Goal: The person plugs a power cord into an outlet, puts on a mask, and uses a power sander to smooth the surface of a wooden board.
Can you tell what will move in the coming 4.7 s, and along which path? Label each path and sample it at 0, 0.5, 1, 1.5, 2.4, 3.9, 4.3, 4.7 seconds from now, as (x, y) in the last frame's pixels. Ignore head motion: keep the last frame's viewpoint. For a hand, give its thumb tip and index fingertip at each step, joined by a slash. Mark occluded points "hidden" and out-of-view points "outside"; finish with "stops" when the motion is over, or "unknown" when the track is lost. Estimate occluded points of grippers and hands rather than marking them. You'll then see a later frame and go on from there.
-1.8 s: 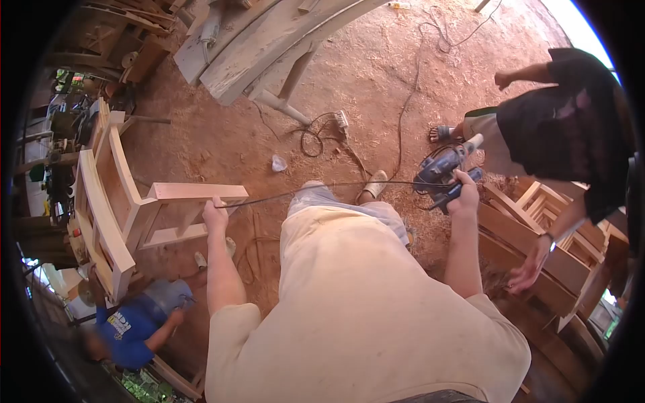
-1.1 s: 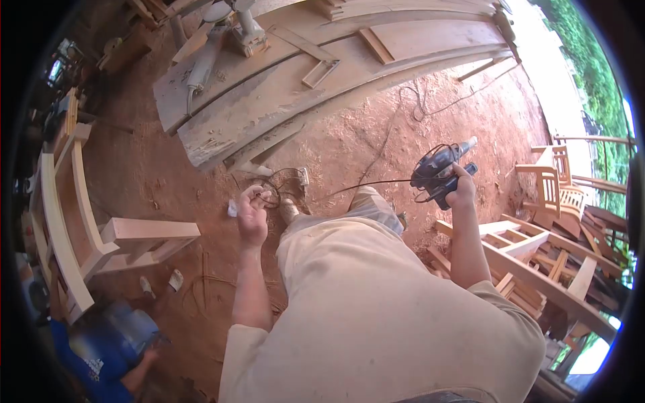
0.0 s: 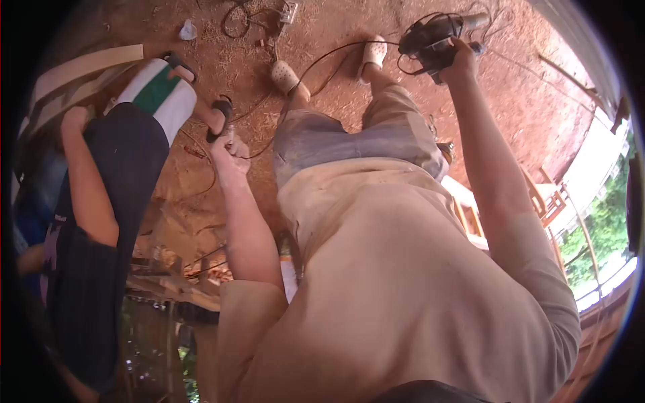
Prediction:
blue electric blower: (435, 42) (403, 64) (404, 66) (380, 46) (381, 44) (375, 43) (374, 36) (375, 33)
black blower cord with white plug: (297, 86) (219, 61) outside outside outside outside stops
left hand: (227, 135)/(229, 135) (219, 63)/(225, 74) outside outside outside outside stops
right hand: (448, 35)/(445, 38) (419, 59)/(415, 56) (408, 68)/(410, 72) (394, 48)/(397, 45) (394, 44)/(393, 45) (374, 47)/(375, 48) (374, 40)/(374, 43) (374, 39)/(375, 42)

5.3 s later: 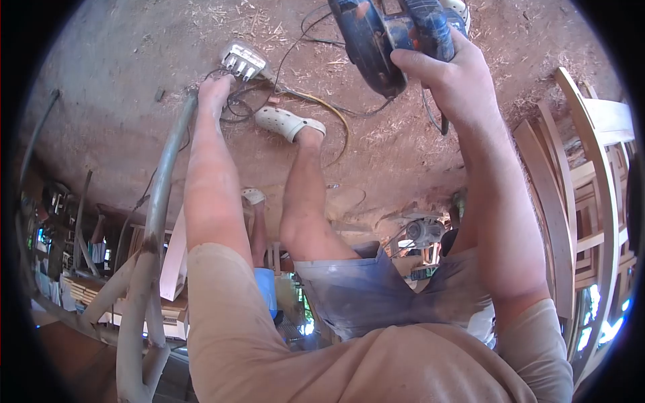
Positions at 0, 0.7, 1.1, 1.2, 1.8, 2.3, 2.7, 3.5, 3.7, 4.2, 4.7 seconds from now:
blue electric blower: (388, 36) (397, 49) (391, 37) (390, 39) (351, 109) (320, 110) (321, 111) (356, 94) (357, 82) (369, 76) (370, 67)
black blower cord with white plug: (224, 74) (204, 78) (197, 63) (219, 60) (223, 74) (228, 79) (202, 105) (226, 79) (234, 74) (239, 70) (243, 69)
white plug with black cable: hidden hidden hidden hidden (238, 70) (229, 70) (182, 99) (212, 64) stops
left hand: (228, 74)/(219, 81) (205, 79)/(205, 82) (205, 66)/(201, 70) (217, 66)/(215, 67) (226, 78)/(223, 84) (233, 77)/(233, 83) (186, 103)/(187, 107) (226, 74)/(225, 85) (232, 75)/(222, 79) (236, 71)/(226, 75) (244, 68)/(233, 72)
right hand: (396, 54)/(405, 39) (401, 52)/(410, 45) (402, 54)/(408, 43) (402, 53)/(410, 44) (354, 93)/(372, 86) (297, 115)/(330, 111) (294, 115)/(323, 104) (324, 112)/(357, 105) (324, 105)/(359, 96) (338, 100)/(371, 92) (328, 85)/(369, 84)

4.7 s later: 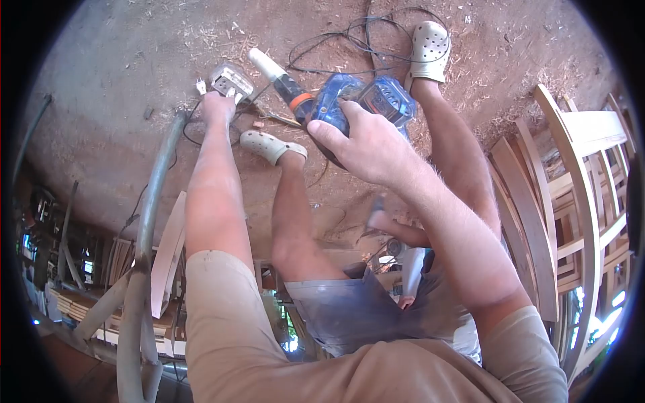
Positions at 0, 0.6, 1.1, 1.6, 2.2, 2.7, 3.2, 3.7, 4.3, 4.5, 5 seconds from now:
blue electric blower: (353, 105) (349, 107) (331, 128) (317, 129) (308, 131) (309, 131) (310, 130) stops
black blower cord with white plug: (231, 94) (227, 94) (231, 91) (228, 95) (229, 98) (237, 117) (217, 104) (210, 95) (216, 88) (217, 86) (223, 97)
left hand: (231, 92)/(221, 96) (229, 89)/(215, 93) (231, 85)/(218, 93) (229, 92)/(218, 99) (234, 102)/(220, 101) (235, 119)/(223, 116) (215, 106)/(210, 110) (209, 93)/(202, 101) (218, 88)/(208, 91) (218, 90)/(207, 94) (207, 88)/(194, 99)
right hand: (314, 123)/(351, 119) (320, 136)/(353, 119) (300, 159)/(326, 138) (281, 155)/(311, 144) stops

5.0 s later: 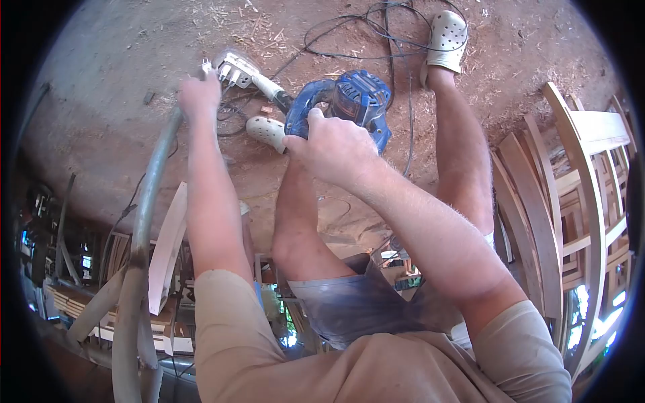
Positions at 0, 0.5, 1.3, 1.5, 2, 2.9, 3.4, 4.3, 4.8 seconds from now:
blue electric blower: (333, 107) (331, 107) (327, 108) (325, 110) (325, 107) (326, 104) (327, 103) (351, 104) (353, 100)
black blower cord with white plug: (230, 79) (238, 77) (236, 83) (243, 89) (240, 93) (237, 91) (242, 86) (231, 95) (228, 88)
left hand: (213, 69)/(199, 81) (243, 74)/(231, 84) (236, 77)/(230, 89) (243, 86)/(240, 98) (239, 91)/(238, 102) (236, 87)/(231, 98) (241, 85)/(236, 92) (229, 92)/(233, 102) (225, 84)/(227, 96)
right hand: (292, 137)/(324, 128) (289, 139)/(321, 128) (289, 143)/(317, 128) (287, 143)/(316, 129) (291, 144)/(319, 127) (290, 140)/(317, 127) (289, 142)/(319, 128) (317, 138)/(352, 118) (322, 136)/(355, 120)

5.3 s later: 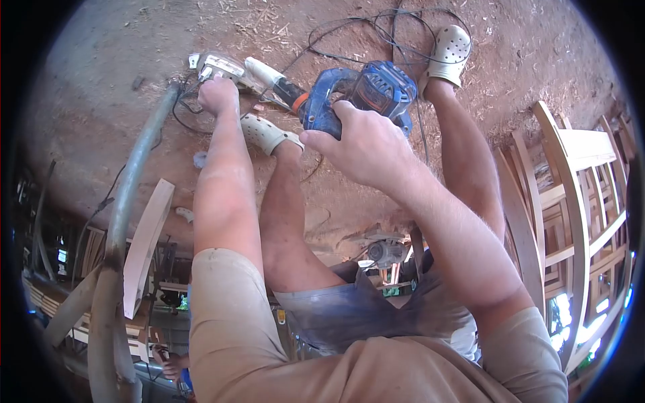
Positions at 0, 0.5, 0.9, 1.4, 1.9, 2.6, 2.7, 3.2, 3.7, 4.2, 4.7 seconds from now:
blue electric blower: (349, 97) (347, 107) (612, 282) hidden hidden outside outside hidden hidden hidden hidden
black blower cord with white plug: (217, 77) (256, 102) (509, 255) (446, 308) outside (472, 375) (495, 390) (536, 386) outside (437, 390) (420, 346)
left hand: (218, 72)/(218, 84) (234, 107)/(229, 115) (504, 258)/(527, 226) (287, 362)/(288, 357) (411, 392)/(405, 385) outside outside outside outside (410, 369)/(410, 362) (341, 374)/(332, 365)
right hand: (313, 134)/(349, 124) (368, 81)/(372, 95) (604, 323)/(595, 330) unknown

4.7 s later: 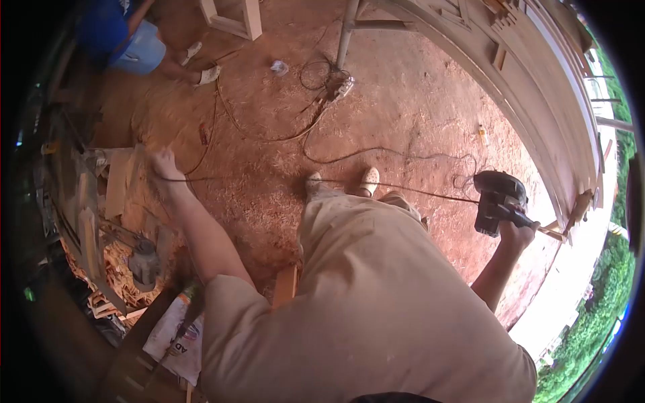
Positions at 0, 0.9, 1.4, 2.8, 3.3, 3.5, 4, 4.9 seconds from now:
blue electric blower: (499, 200) (486, 207) (469, 199) (468, 195) (469, 191) (478, 196) (504, 208) (508, 170)
black blower cord with white plug: (302, 179) (323, 192) (318, 186) (324, 178) (345, 182) (352, 200) (475, 199) (485, 192)
left hand: (141, 142)/(154, 129) (245, 189)/(241, 196) (245, 197)/(245, 202) (263, 191)/(265, 200) (267, 183)/(268, 182) (346, 160)/(346, 157) (502, 208)/(494, 211) (516, 164)/(514, 162)
right hand: (538, 214)/(525, 206) (526, 227)/(511, 211) (516, 211)/(501, 199) (505, 199)/(497, 202) (490, 194)/(481, 201) (480, 205)/(478, 206) (493, 223)/(502, 204) (574, 249)/(571, 245)

